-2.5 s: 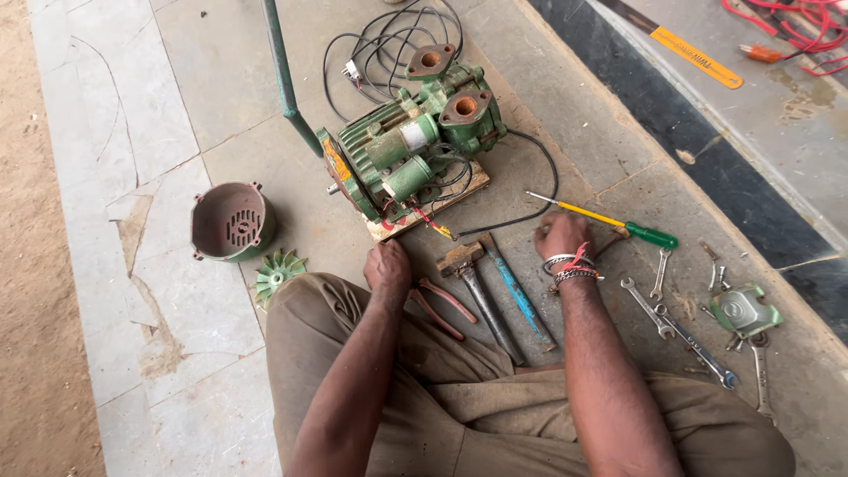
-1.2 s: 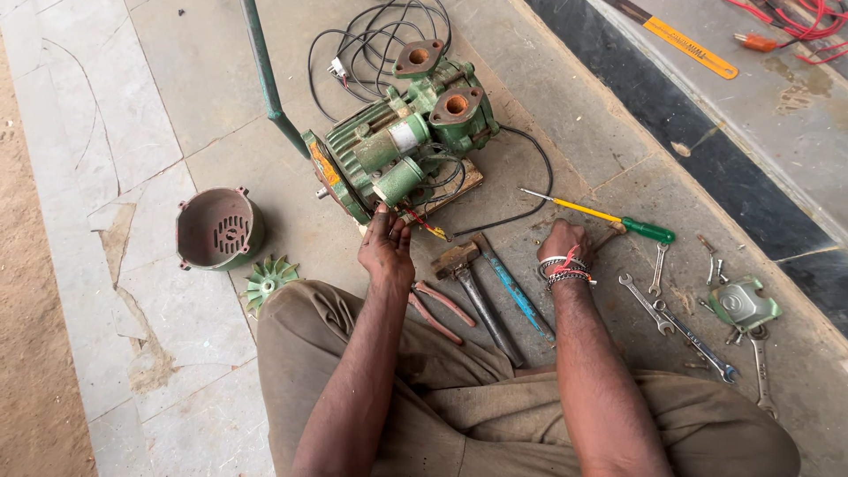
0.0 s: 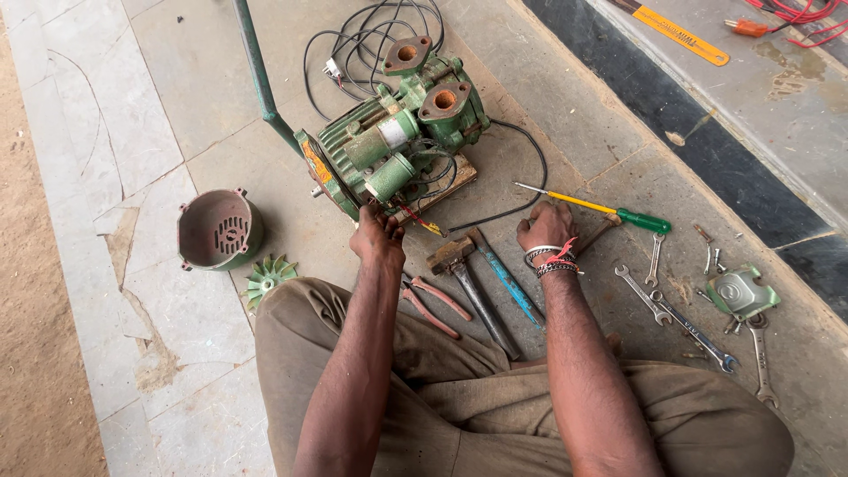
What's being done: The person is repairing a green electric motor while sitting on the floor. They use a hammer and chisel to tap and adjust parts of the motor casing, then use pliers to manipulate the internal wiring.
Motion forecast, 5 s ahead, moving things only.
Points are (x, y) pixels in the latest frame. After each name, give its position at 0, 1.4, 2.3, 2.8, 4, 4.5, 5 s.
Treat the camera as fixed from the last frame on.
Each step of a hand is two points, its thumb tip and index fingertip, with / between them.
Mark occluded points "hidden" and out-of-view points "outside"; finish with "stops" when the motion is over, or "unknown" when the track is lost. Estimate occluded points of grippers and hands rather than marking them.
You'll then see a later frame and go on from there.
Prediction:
left hand: (374, 199)/(378, 203) (378, 198)/(383, 204) (371, 193)/(375, 197) (372, 208)/(382, 210) (382, 223)/(371, 231) (379, 224)/(361, 230) (378, 223)/(362, 230)
right hand: (519, 219)/(532, 210) (511, 219)/(522, 211) (509, 218)/(519, 210) (515, 215)/(522, 210) (532, 232)/(530, 223) (534, 237)/(529, 232) (530, 243)/(535, 238)

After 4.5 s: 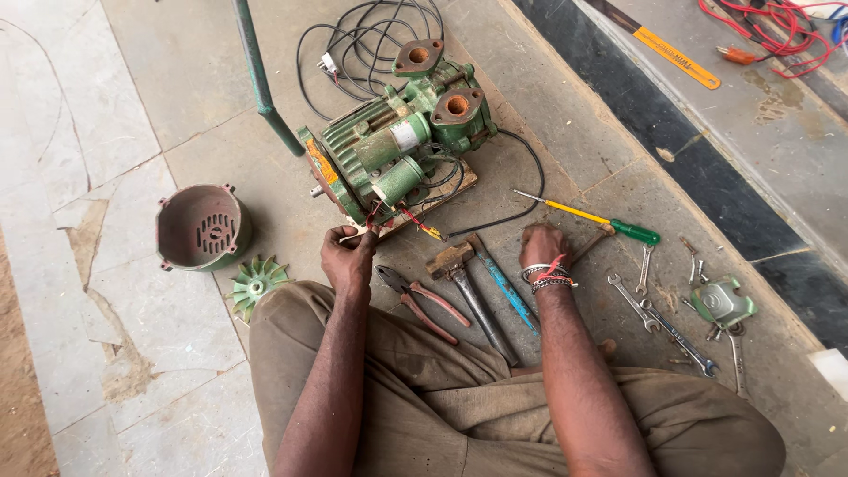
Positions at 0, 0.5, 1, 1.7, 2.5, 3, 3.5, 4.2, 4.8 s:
left hand: (376, 227)/(356, 233) (375, 226)/(357, 232) (376, 225)/(359, 231) (374, 227)/(325, 214) (377, 234)/(340, 211) stops
right hand: (526, 245)/(521, 239) (521, 250)/(526, 245) (519, 249)/(521, 243) (476, 225)/(481, 216) (388, 215)/(399, 211) (385, 215)/(396, 210) (387, 211)/(394, 206) (384, 200)/(418, 193) (392, 197)/(423, 182)

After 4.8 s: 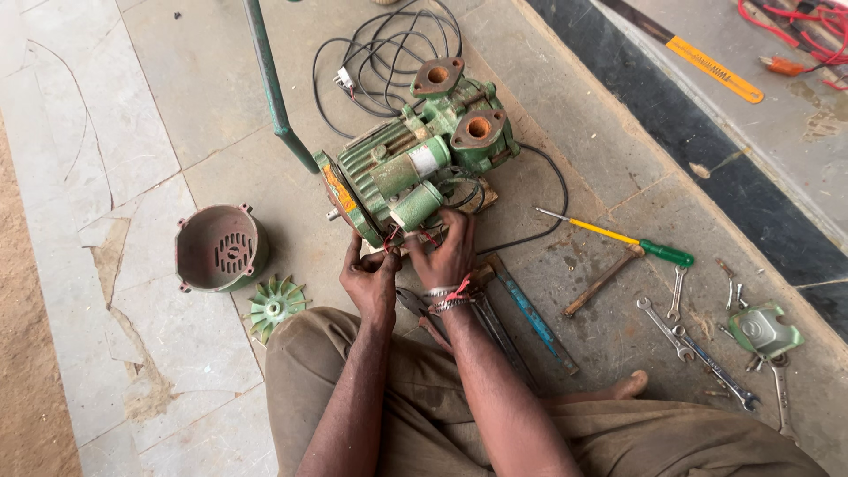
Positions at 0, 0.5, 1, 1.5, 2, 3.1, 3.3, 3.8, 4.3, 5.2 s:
pliers with pink handles: (424, 317) (424, 317) (424, 317) (424, 317) (424, 317) (436, 314) (462, 291) (467, 285) (462, 277) (476, 299)
left hand: (392, 255)/(356, 233) (395, 252)/(359, 229) (394, 252)/(357, 230) (391, 252)/(355, 230) (389, 252)/(353, 230) (620, 438)/(620, 400) (647, 453)/(647, 415) (632, 443)/(633, 409) (505, 359)/(495, 334) (405, 234)/(346, 222)
right hand: (411, 218)/(443, 202) (410, 238)/(416, 220) (408, 245)/(414, 219) (415, 240)/(421, 222) (416, 223)/(421, 223) (456, 332)/(451, 324) (468, 312)/(453, 304) (461, 291)/(439, 287) (455, 291)/(434, 284) (494, 318)/(461, 283)

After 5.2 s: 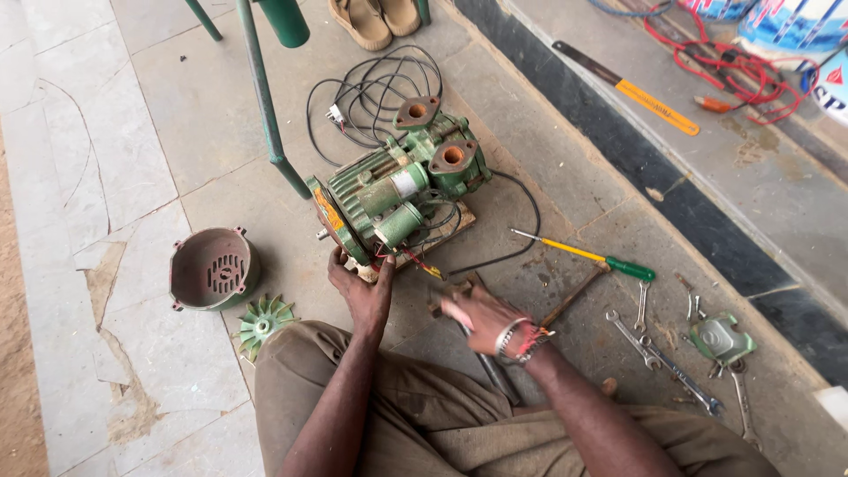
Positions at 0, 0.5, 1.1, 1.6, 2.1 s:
left hand: (391, 256)/(336, 245) (409, 230)/(337, 243) stops
right hand: (476, 336)/(445, 303) (454, 326)/(448, 307) (414, 228)/(421, 226) (419, 233)/(427, 229) (416, 235)/(424, 231)

